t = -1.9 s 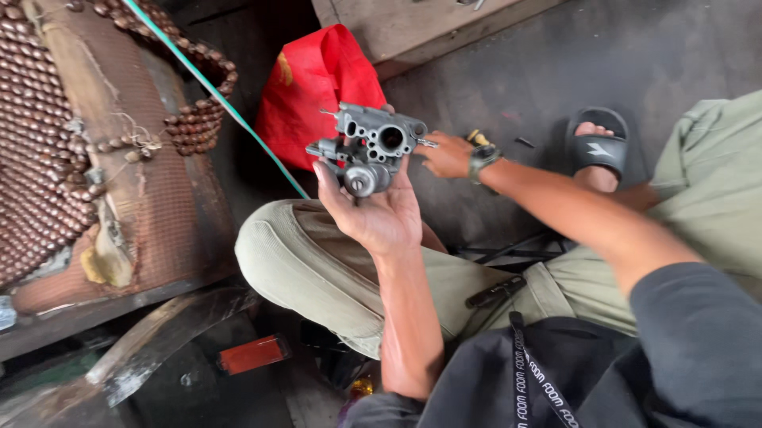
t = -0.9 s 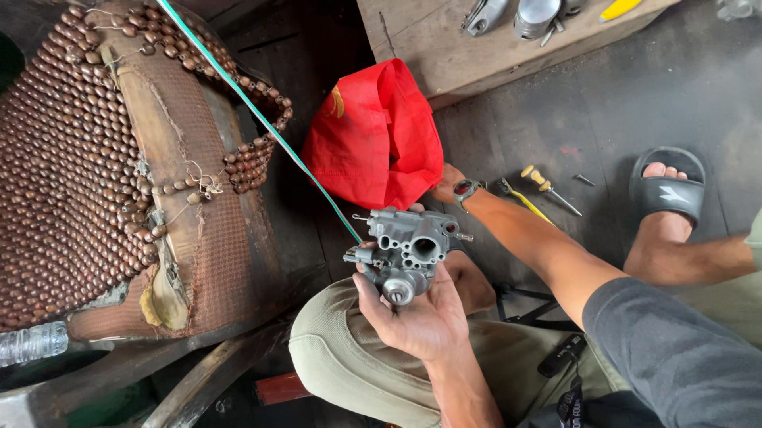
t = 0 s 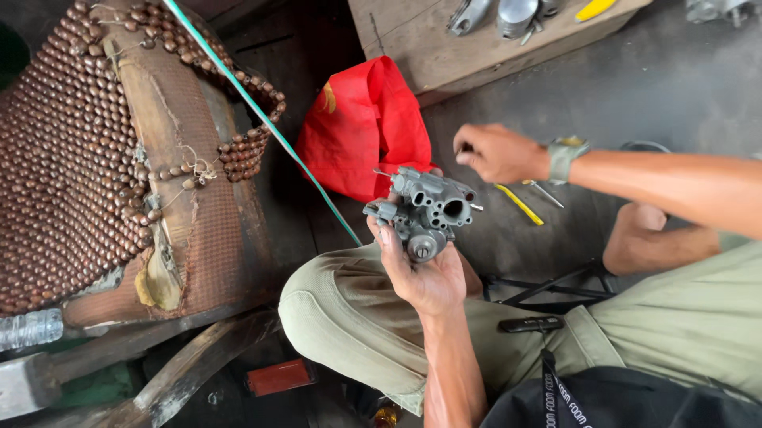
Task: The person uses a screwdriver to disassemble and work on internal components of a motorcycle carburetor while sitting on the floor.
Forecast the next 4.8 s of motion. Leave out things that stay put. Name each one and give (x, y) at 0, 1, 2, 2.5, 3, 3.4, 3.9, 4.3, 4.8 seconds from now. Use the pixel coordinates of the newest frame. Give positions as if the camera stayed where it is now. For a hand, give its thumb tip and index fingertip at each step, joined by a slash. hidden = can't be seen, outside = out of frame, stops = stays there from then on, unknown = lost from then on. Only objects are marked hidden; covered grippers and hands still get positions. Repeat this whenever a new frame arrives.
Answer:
grey metal carburetor: (426, 212) (481, 188) (485, 182) (476, 182) (502, 175) (516, 185) (533, 185) (526, 188) (532, 200)
yellow and grey screwdriver: (539, 190) (539, 190) (539, 190) (515, 168) (611, 35) outside outside (714, 140) (683, 148)
left hand: (385, 228)/(383, 196) (449, 195)/(455, 175) (496, 190)/(462, 153) (424, 195)/(434, 160) (455, 193)/(464, 162) (459, 191)/(507, 150) (476, 183)/(527, 146) (476, 178)/(529, 140) (480, 185)/(545, 143)
right hand: (455, 159)/(456, 148) (541, 197)/(529, 208) (532, 114)/(525, 110) (523, 184)/(527, 167) (583, 50)/(600, 28) (727, 123)/outside (660, 157)/(721, 123) (628, 189)/(642, 133) (618, 194)/(624, 157)

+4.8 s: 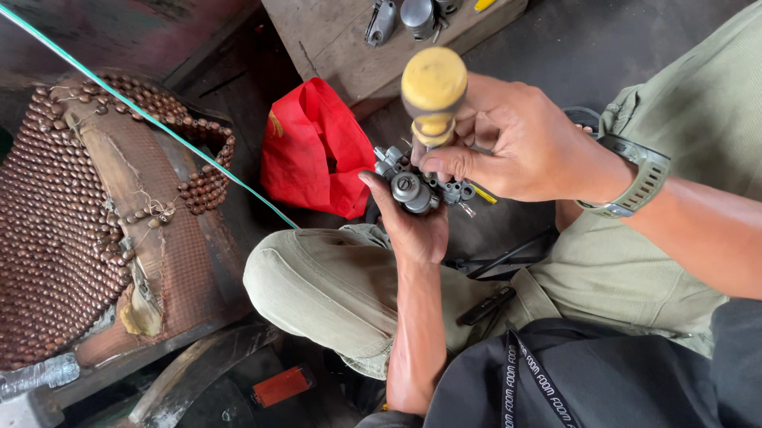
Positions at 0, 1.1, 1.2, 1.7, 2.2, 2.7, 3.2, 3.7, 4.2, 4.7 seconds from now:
grey metal carburetor: (416, 182) (423, 174) (421, 172) (425, 170) (423, 178) (424, 171) (423, 169) (422, 169) (423, 174) (418, 169)
yellow and grey screwdriver: (433, 121) (466, 117) (465, 114) (460, 125) (443, 145) (453, 146) (455, 139) (464, 147) (438, 138) (463, 143)
left hand: (363, 177)/(419, 130) (371, 164)/(417, 132) (367, 161)/(436, 157) (370, 159)/(425, 152) (377, 156)/(426, 136) (375, 157)/(422, 144) (376, 154)/(422, 166) (375, 156)/(418, 135) (377, 156)/(425, 129) (371, 158)/(413, 139)
right hand: (428, 165)/(426, 134) (438, 148)/(435, 155) (441, 141)/(440, 159) (443, 153)/(442, 155) (443, 163)/(443, 147) (432, 175)/(440, 160) (443, 167)/(437, 162) (434, 173)/(436, 161) (435, 166)/(453, 160) (444, 156)/(438, 166)

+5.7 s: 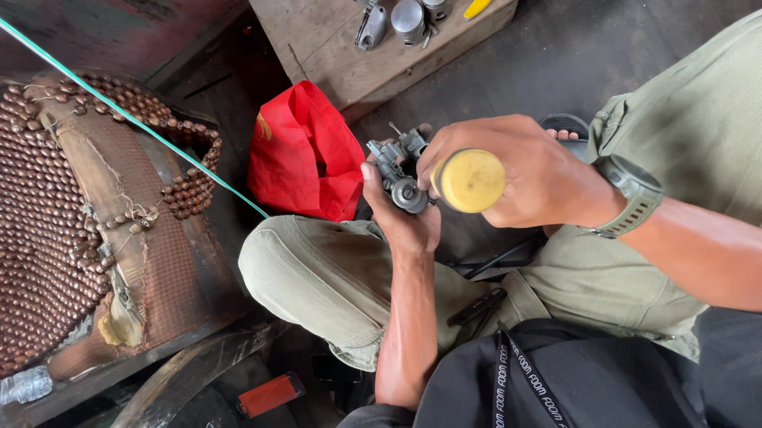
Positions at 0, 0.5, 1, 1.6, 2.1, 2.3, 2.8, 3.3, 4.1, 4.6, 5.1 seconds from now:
yellow and grey screwdriver: (460, 181) (465, 182) (492, 144) (474, 161) (459, 168) (455, 174) (447, 167) (451, 142) (447, 143) (424, 158) (435, 132)
left hand: (363, 168)/(397, 145) (361, 166)/(398, 143) (354, 171)/(395, 144) (361, 165)/(399, 148) (368, 162)/(403, 149) (368, 162)/(401, 154) (362, 162)/(396, 153) (362, 164)/(413, 152) (361, 165)/(403, 136) (365, 164)/(399, 137) (362, 166)/(405, 142)
right hand: (468, 180)/(433, 183) (432, 204)/(424, 192) (439, 180)/(448, 157) (424, 184)/(416, 159) (417, 184)/(441, 169) (437, 169)/(435, 174) (417, 186)/(432, 161) (424, 177)/(436, 165) (417, 179)/(431, 152) (428, 169)/(436, 157) (424, 164)/(438, 151)

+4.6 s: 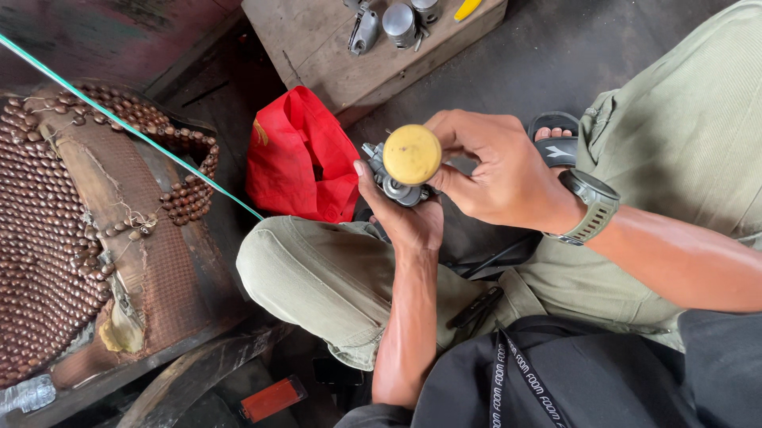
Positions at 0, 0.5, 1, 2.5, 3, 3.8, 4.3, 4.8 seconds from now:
grey metal carburetor: (399, 181) (398, 173) (400, 172) (389, 172) (392, 173) (436, 187) (430, 204) (378, 201)
yellow and grey screwdriver: (412, 158) (422, 132) (436, 138) (440, 137) (463, 123) (485, 120) (497, 106) (475, 120)
left hand: (358, 166)/(391, 139) (355, 168)/(396, 144) (355, 169)/(398, 156) (348, 175)/(391, 137) (351, 176)/(385, 151) (489, 219)/(393, 177) (489, 229)/(377, 193) (377, 239)/(317, 193)
right hand: (416, 168)/(423, 156) (412, 164)/(426, 150) (413, 163)/(423, 159) (427, 168)/(400, 179) (434, 159)/(399, 164) (459, 123)/(443, 133) (464, 129)/(446, 136) (456, 131)/(442, 143)

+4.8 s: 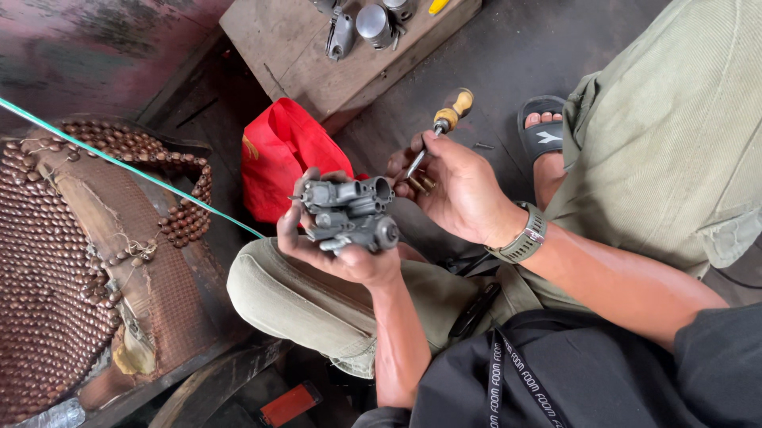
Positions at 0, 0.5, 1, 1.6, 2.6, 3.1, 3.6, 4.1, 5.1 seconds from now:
grey metal carburetor: (348, 215) (391, 205) (422, 221) (421, 220) (416, 214) (413, 220) (408, 218) (416, 222) (426, 220)
yellow and grey screwdriver: (444, 121) (461, 96) (458, 101) (440, 115) (434, 111) (446, 103) (481, 88) (453, 89) (428, 120)
long brass jet tube: (416, 184) (432, 168) (431, 168) (411, 184) hidden hidden hidden hidden (428, 197)
short brass jet: (426, 182) (439, 163) (440, 167) (432, 179) (430, 176) (440, 170) hidden hidden hidden
left hand: (347, 254)/(289, 212) (415, 204)/(379, 194) (399, 202)/(410, 185) (415, 199)/(403, 174) (406, 190)/(400, 170) (389, 191)/(386, 189) (371, 192)/(385, 197) (390, 193)/(398, 199) (422, 199)/(418, 203)
right hand: (426, 134)/(414, 148) (450, 108)/(436, 125) (446, 117)/(433, 132) (429, 126)/(423, 147) (425, 130)/(418, 148) (433, 119)/(425, 139) (438, 112)/(423, 119) (452, 121)/(448, 134) (427, 133)/(423, 148)

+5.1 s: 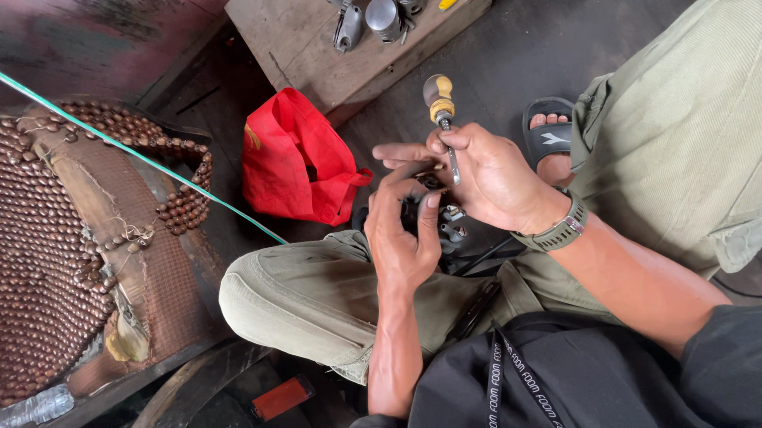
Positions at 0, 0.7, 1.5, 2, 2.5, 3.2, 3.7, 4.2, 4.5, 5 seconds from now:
grey metal carburetor: (435, 214) (423, 213) (404, 211) (403, 217) (411, 221) (412, 216) (412, 215) (410, 215) (410, 215) (394, 210)
yellow and grey screwdriver: (442, 112) (469, 96) (461, 87) (477, 83) (449, 123) (452, 124) (463, 111) (461, 115) (463, 114) (482, 107)
long brass jet tube: (438, 190) (415, 182) (390, 180) (391, 185) (403, 186) (403, 184) (402, 183) (399, 180) (399, 181) (406, 182)
short brass jet: hidden (451, 147) (429, 158) (424, 165) (426, 176) (420, 177) (426, 172) (421, 174) (421, 173) (432, 170)
left hand: (432, 193)/(428, 196) (407, 187)/(402, 187) (378, 189)/(376, 190) (375, 190)/(377, 192) (389, 190)/(390, 193) (389, 188)/(390, 189) (389, 187)/(390, 185) (386, 187)/(389, 183) (386, 187)/(389, 182) (344, 190)/(367, 177)
right hand: (439, 125)/(435, 141) (456, 119)/(452, 133) (440, 163)/(452, 142) (422, 176)/(458, 149) (419, 185)/(451, 174) (419, 182)/(452, 180) (417, 181)/(452, 173) (421, 179)/(452, 176) (423, 179)/(457, 177) (422, 180)/(463, 173)

